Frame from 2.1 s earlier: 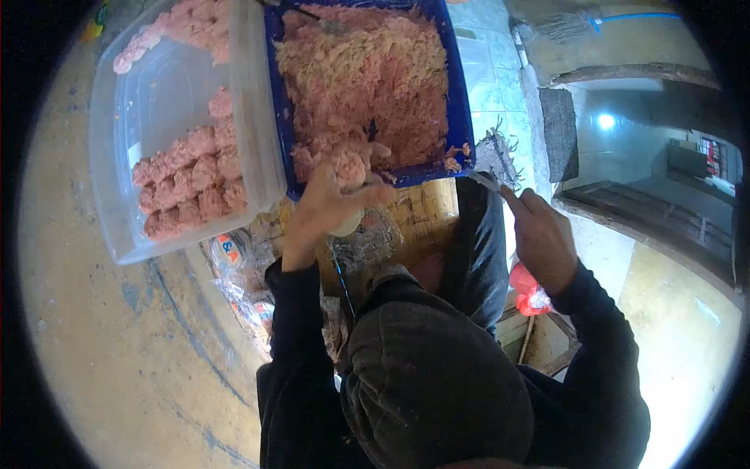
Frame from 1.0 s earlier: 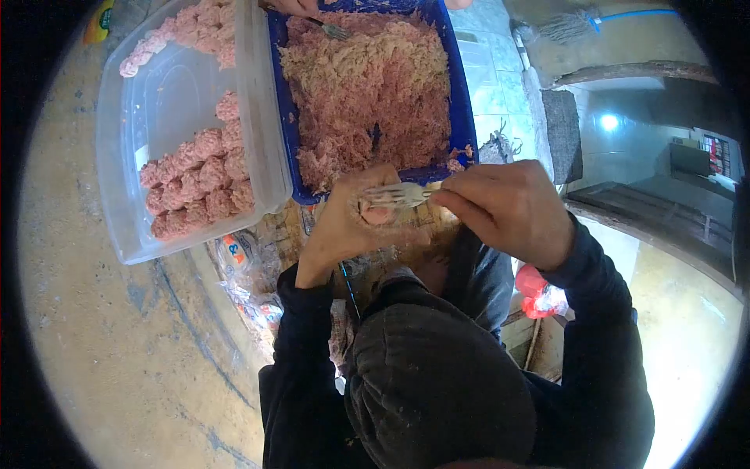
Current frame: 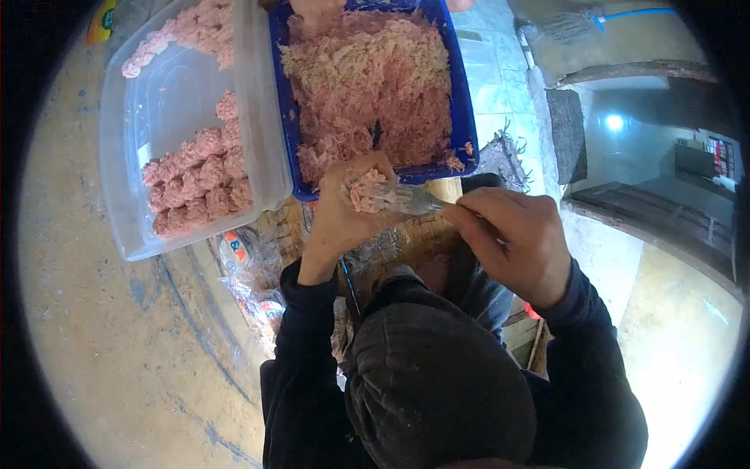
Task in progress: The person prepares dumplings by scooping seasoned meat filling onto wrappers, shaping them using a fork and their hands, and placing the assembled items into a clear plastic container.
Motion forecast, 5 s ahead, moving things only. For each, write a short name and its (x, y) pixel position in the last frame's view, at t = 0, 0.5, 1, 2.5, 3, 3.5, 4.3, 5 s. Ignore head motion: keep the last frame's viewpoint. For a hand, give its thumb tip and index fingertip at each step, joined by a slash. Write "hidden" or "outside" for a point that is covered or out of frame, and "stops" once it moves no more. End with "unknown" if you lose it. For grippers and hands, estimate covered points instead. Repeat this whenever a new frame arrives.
metal fork: (431, 204) (424, 195) (443, 199) (488, 157) (482, 189) (459, 197) (437, 186) (450, 175)
open-topped meat dumpling: (368, 191) (365, 188) (380, 198) (389, 229) (417, 205) (371, 193) (366, 200) (376, 182)
left hand: (410, 210)/(389, 192) (409, 194)/(395, 166) (420, 210)/(400, 178) (421, 240)/(411, 218) (456, 228)/(444, 204) (416, 203)/(390, 187) (409, 201)/(390, 193) (413, 184)/(403, 161)
right hand: (447, 217)/(457, 210) (437, 209)/(444, 203) (460, 215)/(469, 213) (505, 157)/(519, 154) (511, 207)/(498, 191) (497, 220)/(480, 197) (465, 199)/(465, 188) (471, 196)/(472, 195)

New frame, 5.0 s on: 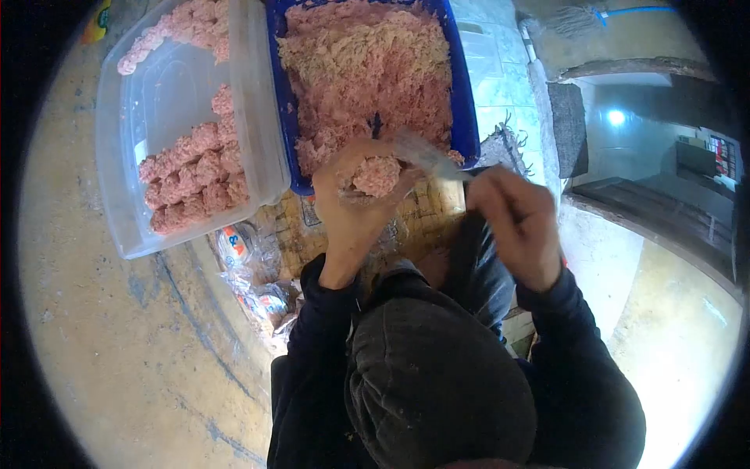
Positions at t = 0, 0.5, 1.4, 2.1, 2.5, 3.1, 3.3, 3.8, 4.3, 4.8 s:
metal fork: (451, 170) (379, 221) (344, 218) (330, 147) (334, 139) (328, 171) (351, 139) (398, 143) (408, 162) (404, 152)
open-topped meat dumpling: (375, 176) (160, 161) (201, 112) stops
round wrapper made into a meat dumpling: hidden hidden hidden (324, 244) (318, 252) (317, 238) (311, 211) (365, 131) (347, 137) (363, 152)
left hand: (413, 178)/(403, 155) (179, 207)/(164, 121) (192, 239)/(182, 200) (320, 244)/(327, 236) (322, 257)/(328, 232) (303, 234)/(310, 226) (294, 215)/(303, 202) (339, 125)/(365, 109) (338, 140)/(350, 115) (367, 155)/(365, 127)
right hand: (472, 191)/(473, 190) (385, 233)/(389, 222) (358, 230)/(356, 215) (330, 155)/(349, 145) (340, 129)/(362, 122) (327, 165)/(342, 166) (369, 147)/(355, 135) (432, 173)/(407, 135) (434, 183)/(431, 171) (432, 174)/(427, 159)

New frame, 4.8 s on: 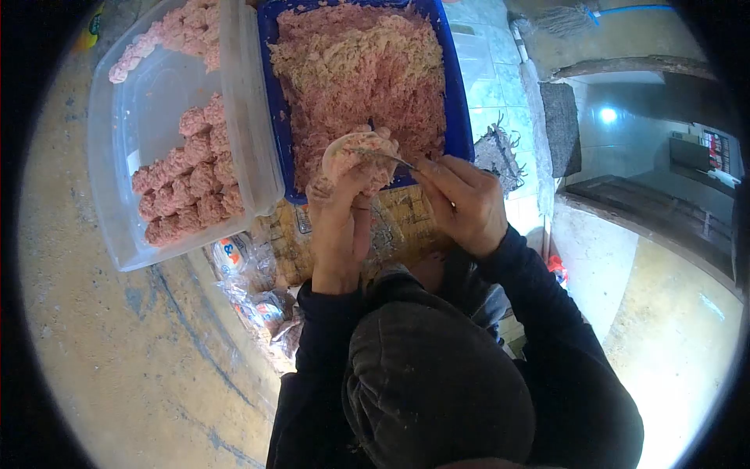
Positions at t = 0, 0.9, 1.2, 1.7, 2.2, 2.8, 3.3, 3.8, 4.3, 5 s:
metal fork: (398, 161) (448, 177) (419, 178) (413, 162) (483, 161) (425, 146) (435, 175) (411, 160) (408, 166) (395, 186)
round wrapper made into a meat dumpling: (357, 162) (362, 150) (370, 180) (367, 148) (355, 149) (373, 149) (385, 150) (342, 153) (341, 158) (354, 160)
left hand: (361, 165)/(359, 136) (334, 151)/(358, 126) (373, 173)/(389, 151) (364, 146)/(370, 116) (346, 147)/(355, 121) (360, 148)/(370, 120) (333, 156)/(372, 132) (302, 137)/(344, 116) (305, 148)/(336, 120) (333, 159)/(350, 122)
right hand: (427, 182)/(421, 167) (467, 194)/(466, 194) (443, 184)/(445, 180) (425, 186)/(425, 176) (490, 179)/(489, 182) (436, 167)/(438, 161) (453, 192)/(452, 195) (429, 176)/(429, 174) (421, 182)/(430, 188) (411, 204)/(421, 206)

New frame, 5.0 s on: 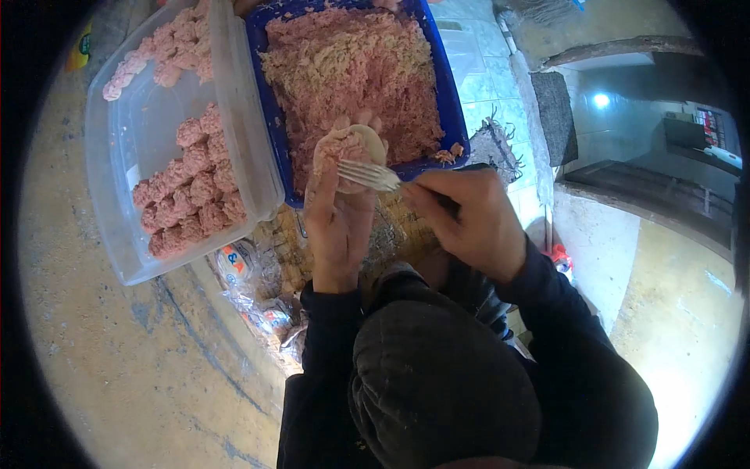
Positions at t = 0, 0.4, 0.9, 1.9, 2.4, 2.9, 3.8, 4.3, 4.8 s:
metal fork: (393, 181) (392, 172) (409, 184) (392, 184) (378, 188) (390, 187) (412, 185) (412, 186) (389, 195)
round wrapper made into a meat dumpling: (350, 158) (349, 171) (358, 176) (338, 196) (343, 198) (316, 190) (325, 197) (350, 190) (353, 201)
left hand: (331, 158)/(345, 122) (330, 171)/(341, 137) (355, 185)/(320, 123) (390, 190)/(353, 134) (405, 207)/(375, 170) (362, 197)/(337, 164) (372, 194)/(361, 149) (380, 202)/(369, 157) (390, 206)/(376, 192)
right hand: (410, 197)/(420, 199) (410, 182)/(421, 183) (429, 194)/(444, 204) (408, 198)/(406, 193) (403, 206)/(399, 206) (412, 209)/(413, 208) (437, 191)/(442, 189) (452, 200)/(428, 183) (427, 204)/(401, 182)

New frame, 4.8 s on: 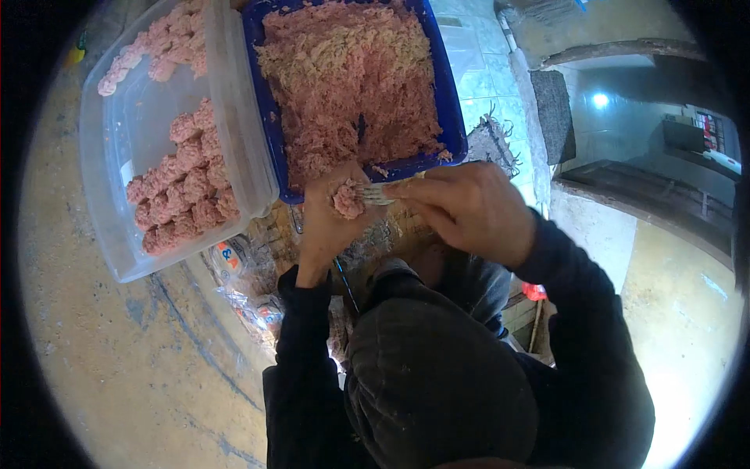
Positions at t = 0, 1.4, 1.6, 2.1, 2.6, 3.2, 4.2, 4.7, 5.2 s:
metal fork: (384, 193) (389, 196) (402, 196) (412, 206) (413, 212) hidden (398, 203) (399, 217) (400, 218)
round wrapper made into a meat dumpling: (348, 198) (359, 205) (362, 203) (359, 206) (366, 209) (326, 218) (338, 212) (351, 209) (350, 224)
left hand: (385, 204)/(371, 189) (395, 224)/(377, 201) (405, 231)/(383, 202) (415, 223)/(403, 191) (415, 225)/(395, 206) (375, 218)/(365, 190) (384, 216)/(360, 203) (399, 216)/(377, 204) (396, 232)/(372, 210)
right hand: (423, 202)/(397, 180) (440, 210)/(412, 187) (454, 216)/(421, 193) (463, 220)/(432, 196) (460, 213)/(431, 196) (364, 95)/(353, 91) (428, 213)/(414, 197) (431, 224)/(419, 205) (427, 224)/(422, 208)

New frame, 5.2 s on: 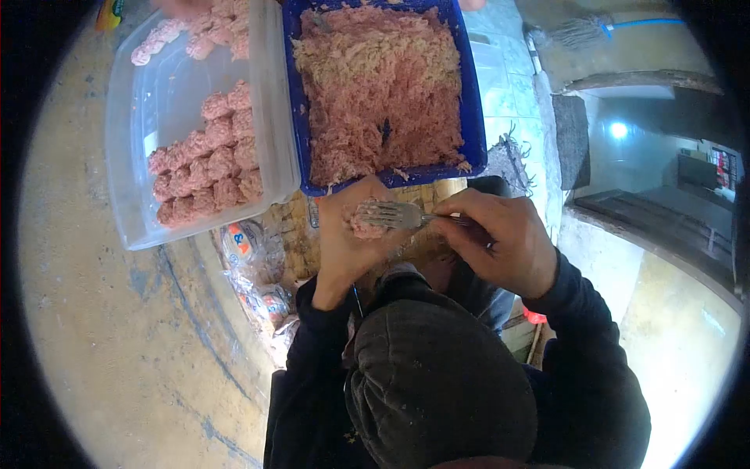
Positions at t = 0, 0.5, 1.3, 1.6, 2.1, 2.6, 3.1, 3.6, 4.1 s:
metal fork: (420, 217) (356, 227) (369, 231) (361, 193) (356, 153) (349, 167) (348, 156) (412, 157) (404, 174)
round wrapper made into a meat dumpling: (369, 219) (174, 141) (194, 117) stops
round pale dumpling wrapper: hidden hidden hidden (346, 216) (338, 243) (333, 237) (316, 233) (369, 168) (374, 173)
left hand: (413, 232)/(392, 208) (174, 166)/(177, 117) (279, 294)/(280, 275) (310, 212)/(354, 206) (333, 243)/(339, 229) (322, 232)/(331, 224) (291, 232)/(305, 218) (356, 158)/(353, 136) (364, 161)/(368, 139)
right hand: (445, 226)/(442, 209) (369, 227)/(365, 218) (380, 243)/(378, 224) (378, 214)/(381, 201) (367, 156)/(385, 150) (358, 169)/(372, 168) (366, 164)/(368, 162) (442, 188)/(434, 163) (421, 201)/(419, 186)

